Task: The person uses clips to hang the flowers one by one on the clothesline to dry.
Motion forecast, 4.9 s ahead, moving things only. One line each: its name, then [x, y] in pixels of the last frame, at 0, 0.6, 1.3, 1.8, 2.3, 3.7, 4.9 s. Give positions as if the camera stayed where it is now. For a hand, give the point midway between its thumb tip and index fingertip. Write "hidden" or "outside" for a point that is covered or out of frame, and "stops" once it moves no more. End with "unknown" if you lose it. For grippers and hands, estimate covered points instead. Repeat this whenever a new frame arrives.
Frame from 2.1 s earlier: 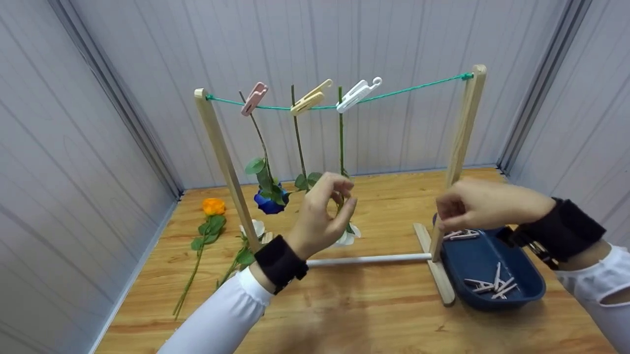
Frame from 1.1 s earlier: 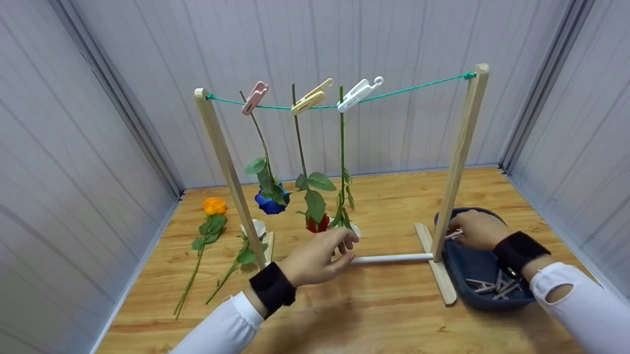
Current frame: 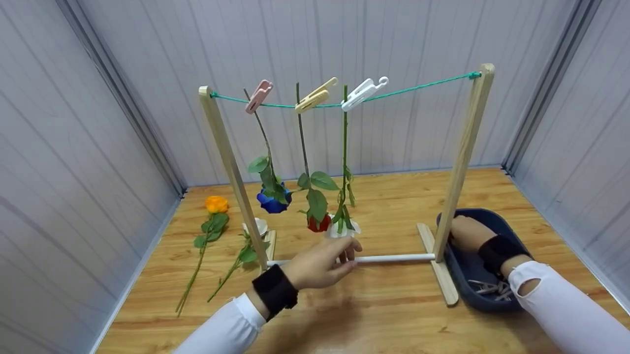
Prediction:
pink clip: hidden [465, 218] [439, 237] [399, 240] [395, 241] [386, 248] [397, 253]
left hand: [356, 257] [353, 257] [359, 249] [385, 246] [385, 247] [350, 239] [216, 218]
right hand: [443, 234] [461, 225] [441, 237] [403, 239] [396, 244] [389, 251] [399, 257]

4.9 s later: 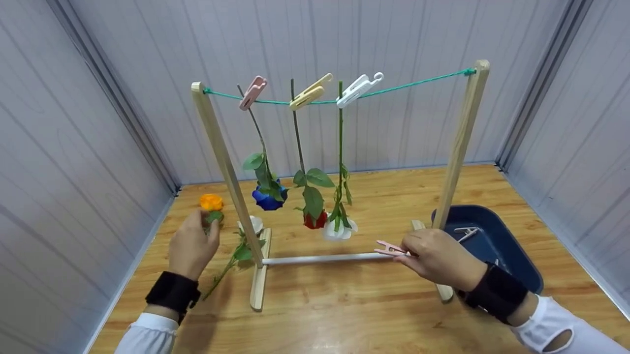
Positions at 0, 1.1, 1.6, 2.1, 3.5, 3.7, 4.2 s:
orange rose: [210, 218] [203, 234] [203, 234] [209, 237] [229, 218] [236, 231] [282, 248]
pink clip: [393, 251] [397, 253] [397, 254] [397, 255] [397, 244] [397, 236] [399, 214]
left hand: [210, 217] [194, 268] [195, 264] [208, 258] [222, 203] [228, 203] [283, 193]
right hand: [395, 254] [398, 258] [399, 259] [397, 260] [398, 250] [399, 241] [405, 219]

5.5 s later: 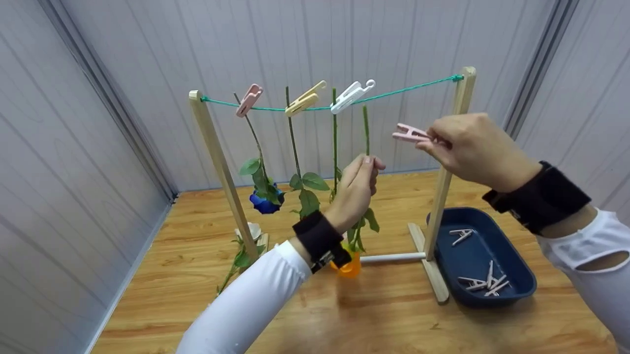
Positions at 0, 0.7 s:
orange rose: [362, 213] [375, 195]
pink clip: [412, 135] [404, 90]
left hand: [374, 163] [387, 141]
right hand: [421, 145] [411, 93]

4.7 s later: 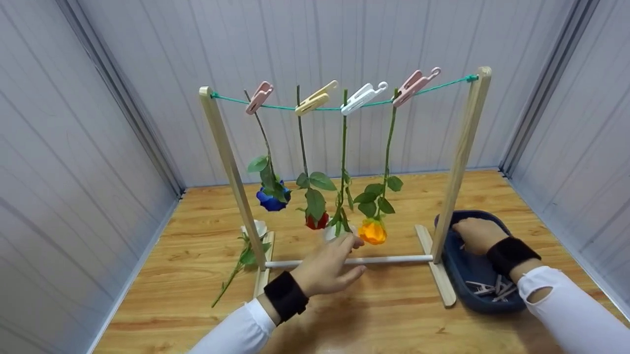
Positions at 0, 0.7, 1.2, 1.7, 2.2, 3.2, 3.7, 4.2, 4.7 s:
pale pinkish-grey clip: hidden [461, 238] [468, 228] [464, 231] [419, 243] [388, 248] [386, 253] [377, 257] [387, 254]
left hand: [361, 255] [360, 255] [356, 252] [356, 244] [372, 242] [373, 250] [368, 253] [364, 255] [307, 233]
right hand: [455, 240] [458, 235] [467, 231] [453, 230] [415, 236] [384, 245] [377, 251] [382, 258] [395, 257]

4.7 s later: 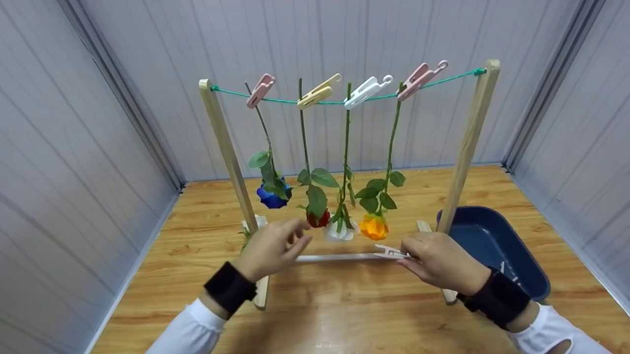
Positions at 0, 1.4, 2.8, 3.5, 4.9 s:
white rose: [247, 233] [244, 253] [242, 250] [234, 236] [334, 182]
pale pinkish-grey clip: [392, 254] [397, 261] [398, 265] [399, 264] [419, 222]
left hand: [309, 234] [233, 264] [238, 260] [232, 237] [319, 196]
right hand: [400, 258] [405, 266] [405, 270] [405, 269] [427, 230]

